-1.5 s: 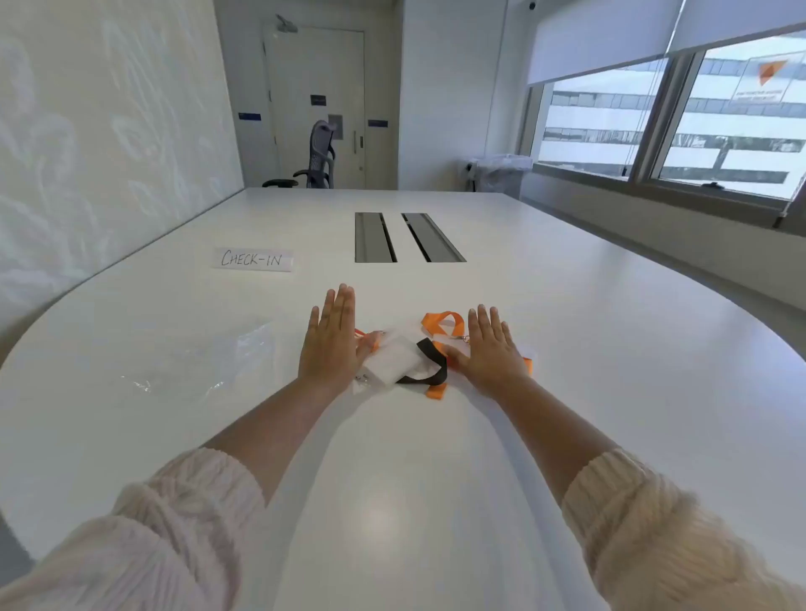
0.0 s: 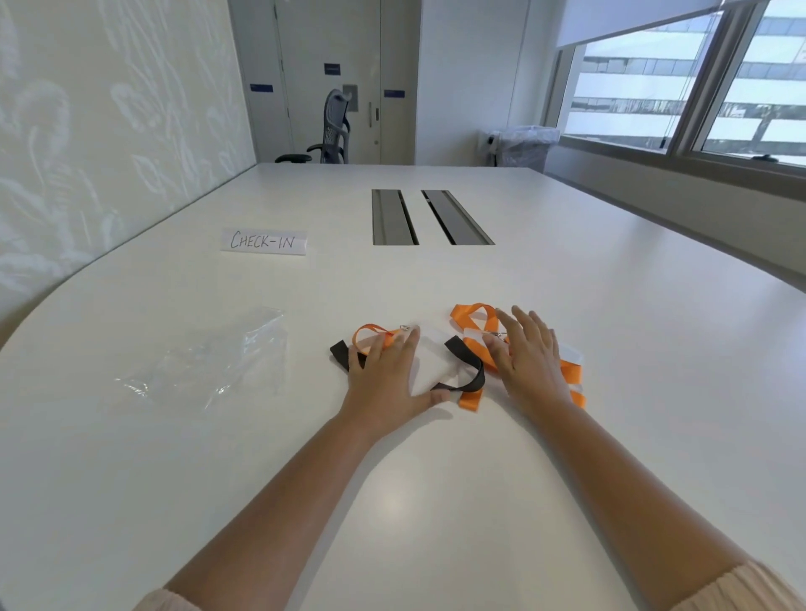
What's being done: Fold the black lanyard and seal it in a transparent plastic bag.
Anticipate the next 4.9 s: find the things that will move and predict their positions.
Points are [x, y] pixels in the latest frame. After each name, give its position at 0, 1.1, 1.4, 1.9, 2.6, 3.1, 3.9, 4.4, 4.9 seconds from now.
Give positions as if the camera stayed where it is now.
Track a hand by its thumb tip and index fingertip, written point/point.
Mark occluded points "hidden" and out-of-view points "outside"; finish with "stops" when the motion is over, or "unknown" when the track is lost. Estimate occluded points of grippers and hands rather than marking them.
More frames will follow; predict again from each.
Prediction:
black lanyard with badge holder: [428, 367] [404, 344] [407, 330] [395, 327] [420, 321] [443, 347] [447, 351] [467, 379] [467, 369]
left hand: [450, 390]/[413, 327] [402, 310]/[390, 315] [391, 315]/[390, 314] [374, 308]/[381, 309] [402, 307]/[403, 310] [428, 326]/[427, 340] [437, 334]/[442, 348] [462, 364]/[466, 377] [453, 368]/[434, 386]
right hand: [489, 336]/[498, 310] [390, 391]/[405, 317] [399, 368]/[420, 314] [433, 359]/[424, 361] [443, 322]/[417, 334] [512, 277]/[446, 306] [486, 305]/[472, 343] [484, 311]/[468, 321] [494, 287]/[479, 282]

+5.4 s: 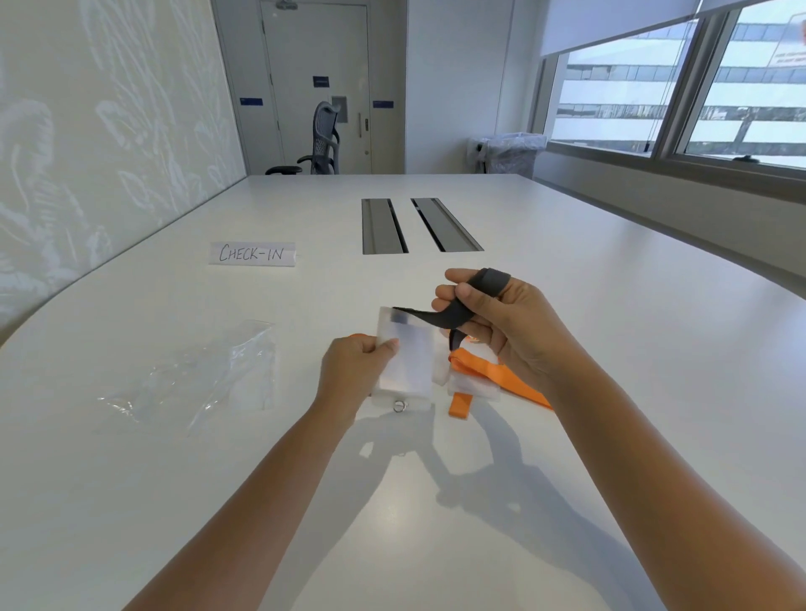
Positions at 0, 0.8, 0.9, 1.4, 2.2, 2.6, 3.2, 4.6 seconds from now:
black lanyard with badge holder: [416, 345] [353, 337] [360, 334] [418, 336] [436, 354] [450, 371] [440, 361] [397, 342]
left hand: [392, 337]/[386, 357] [333, 316]/[341, 317] [339, 313]/[348, 314] [405, 320]/[424, 327] [422, 332]/[433, 341] [441, 364]/[446, 377] [417, 369]/[424, 354] [380, 330]/[380, 340]
right hand: [458, 292]/[446, 279] [435, 441]/[402, 433] [416, 419]/[401, 420] [435, 360]/[420, 369] [442, 355]/[431, 357] [449, 349]/[442, 357] [477, 294]/[471, 299] [409, 356]/[405, 341]

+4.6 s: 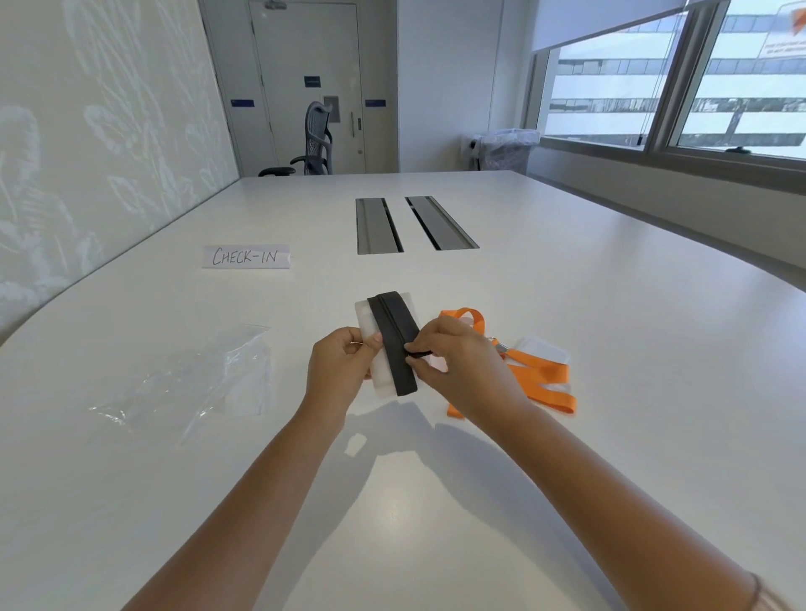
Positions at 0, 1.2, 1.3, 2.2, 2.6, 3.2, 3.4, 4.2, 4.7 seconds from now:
black lanyard with badge holder: [393, 343] [422, 326] [420, 326] [413, 325] [427, 323] [423, 330] [424, 326] [415, 333] [414, 338]
left hand: [375, 332]/[375, 342] [414, 360]/[394, 334] [409, 357]/[391, 333] [394, 360]/[380, 354] [405, 353]/[400, 350] [412, 346]/[403, 345] [404, 339]/[406, 332] [399, 342]/[410, 335] [400, 346]/[408, 340]
right hand: [405, 357]/[401, 342] [419, 348]/[420, 352] [420, 349]/[419, 351] [409, 352]/[417, 358] [415, 343]/[421, 352] [417, 339]/[425, 349] [419, 337]/[424, 350] [414, 341]/[424, 359] [414, 342]/[427, 359]

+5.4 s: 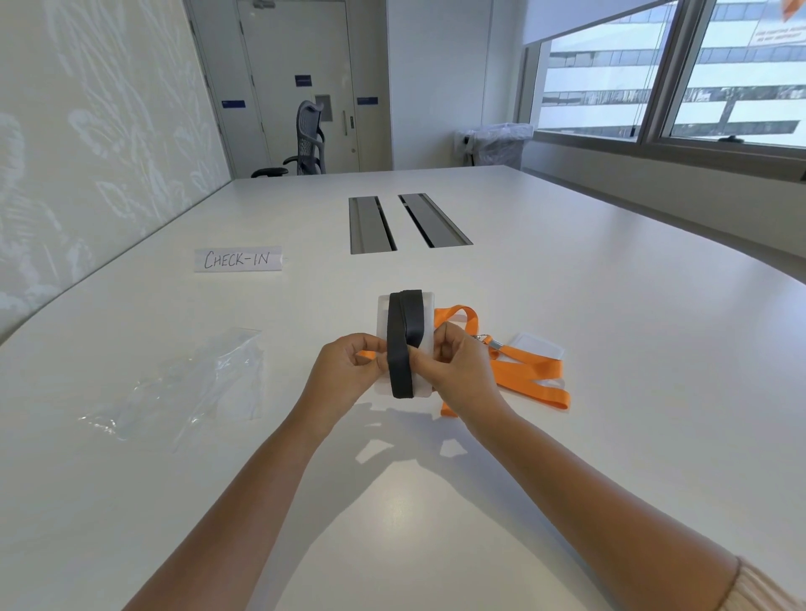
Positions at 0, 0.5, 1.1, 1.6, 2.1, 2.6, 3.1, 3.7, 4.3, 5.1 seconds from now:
black lanyard with badge holder: [405, 343] [402, 338] [399, 334] [411, 348] [383, 403] [374, 430] [382, 433] stops
transparent plastic bag: [174, 394] [174, 394] [174, 394] [174, 394] [174, 394] [174, 394] [174, 394] [176, 393] [356, 350] [380, 345]
left hand: [396, 350]/[396, 349] [382, 346]/[384, 352] [387, 353]/[386, 363] [395, 349]/[390, 342] [389, 381]/[371, 406] [358, 371]/[350, 417] [285, 390]/[265, 379] [230, 395]/[240, 397] [340, 362]/[334, 368] [356, 360]/[347, 362]
right hand: [402, 347]/[429, 357] [412, 334]/[422, 353] [419, 333]/[423, 345] [403, 347]/[415, 342] [389, 395]/[414, 372] [393, 388]/[413, 382] [419, 360]/[422, 353] [416, 352]/[414, 347] [382, 357]/[372, 357] [399, 347]/[393, 344]

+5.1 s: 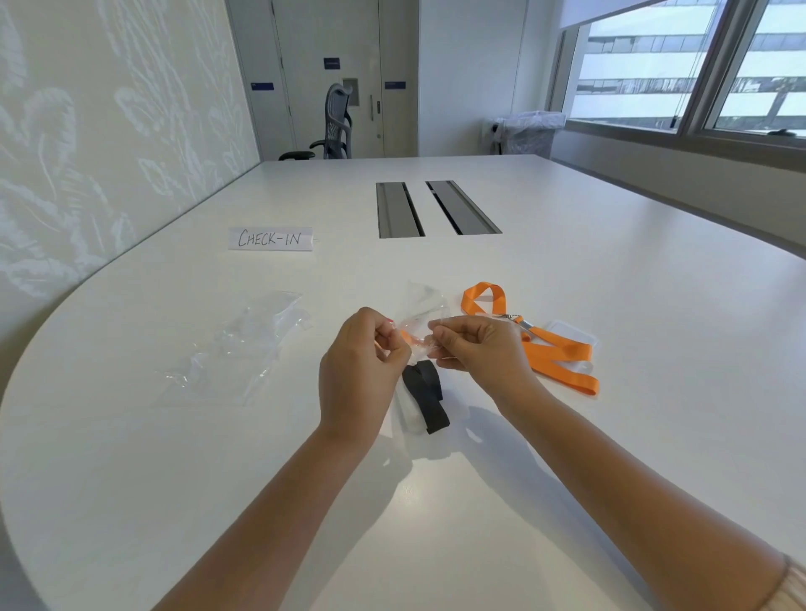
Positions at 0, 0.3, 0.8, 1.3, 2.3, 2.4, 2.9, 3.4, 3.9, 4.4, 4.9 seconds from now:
black lanyard with badge holder: [426, 396] [426, 396] [426, 396] [426, 398] [453, 355] [458, 355] [455, 364] [454, 378] [414, 348] [391, 345] [395, 348]
transparent plastic bag: [419, 322] [423, 330] [417, 358] [382, 357] [397, 367] [397, 368] [399, 371] [417, 385] [405, 354] [394, 343] [397, 347]
left hand: [393, 337]/[385, 339] [446, 379]/[438, 316] [450, 387]/[425, 284] [409, 377]/[376, 279] [436, 405]/[401, 297] [436, 404]/[402, 298] [437, 411]/[412, 305] [455, 423]/[437, 312] [445, 372]/[391, 282] [437, 349]/[365, 268] [431, 354]/[395, 316]
right hand: [434, 328]/[427, 324] [436, 333]/[429, 331] [418, 335]/[410, 345] [434, 391]/[448, 404] [463, 318]/[460, 329] [466, 316]/[467, 329] [458, 322]/[459, 330] [443, 334]/[441, 344] [429, 308]/[433, 324] [413, 319]/[417, 321] [413, 345]/[409, 340]

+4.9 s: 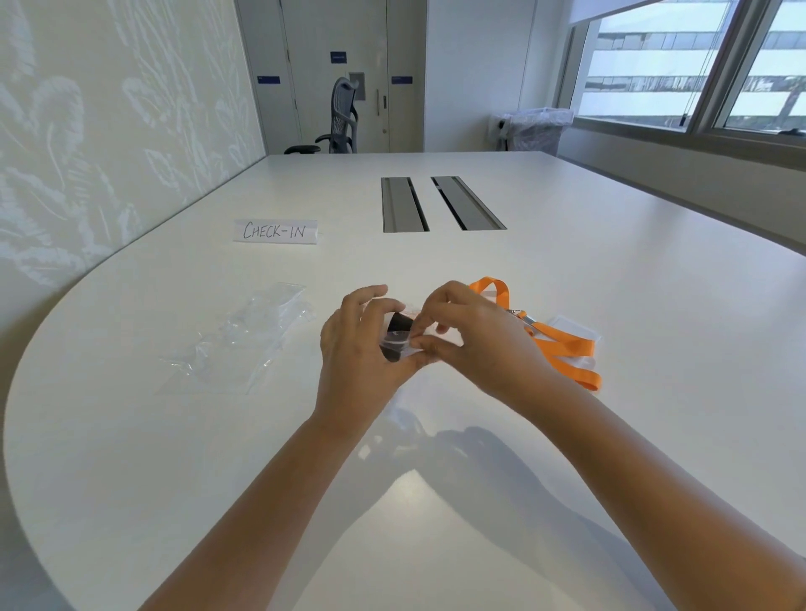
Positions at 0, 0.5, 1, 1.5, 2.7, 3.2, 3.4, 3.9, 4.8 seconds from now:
black lanyard with badge holder: [398, 336] [420, 383] [438, 368] [433, 364] [427, 375] [425, 382] [426, 382] [428, 384] [417, 379]
transparent plastic bag: [401, 338] [421, 378] [439, 364] [431, 359] [425, 369] [424, 375] [426, 374] [427, 377] [416, 373]
left hand: [434, 346]/[398, 307] [415, 332]/[415, 324] [409, 337]/[400, 331] [390, 338]/[388, 334] [389, 328]/[391, 319] [389, 323]/[394, 324] [420, 336]/[407, 313] [430, 343]/[429, 328] [404, 329]/[417, 321]
right hand: [416, 336]/[412, 331] [434, 319]/[429, 317] [451, 307]/[448, 308] [453, 313]/[455, 316] [429, 331]/[435, 327] [426, 338]/[428, 332] [426, 336]/[429, 329] [426, 335]/[431, 329] [435, 325]/[438, 317]

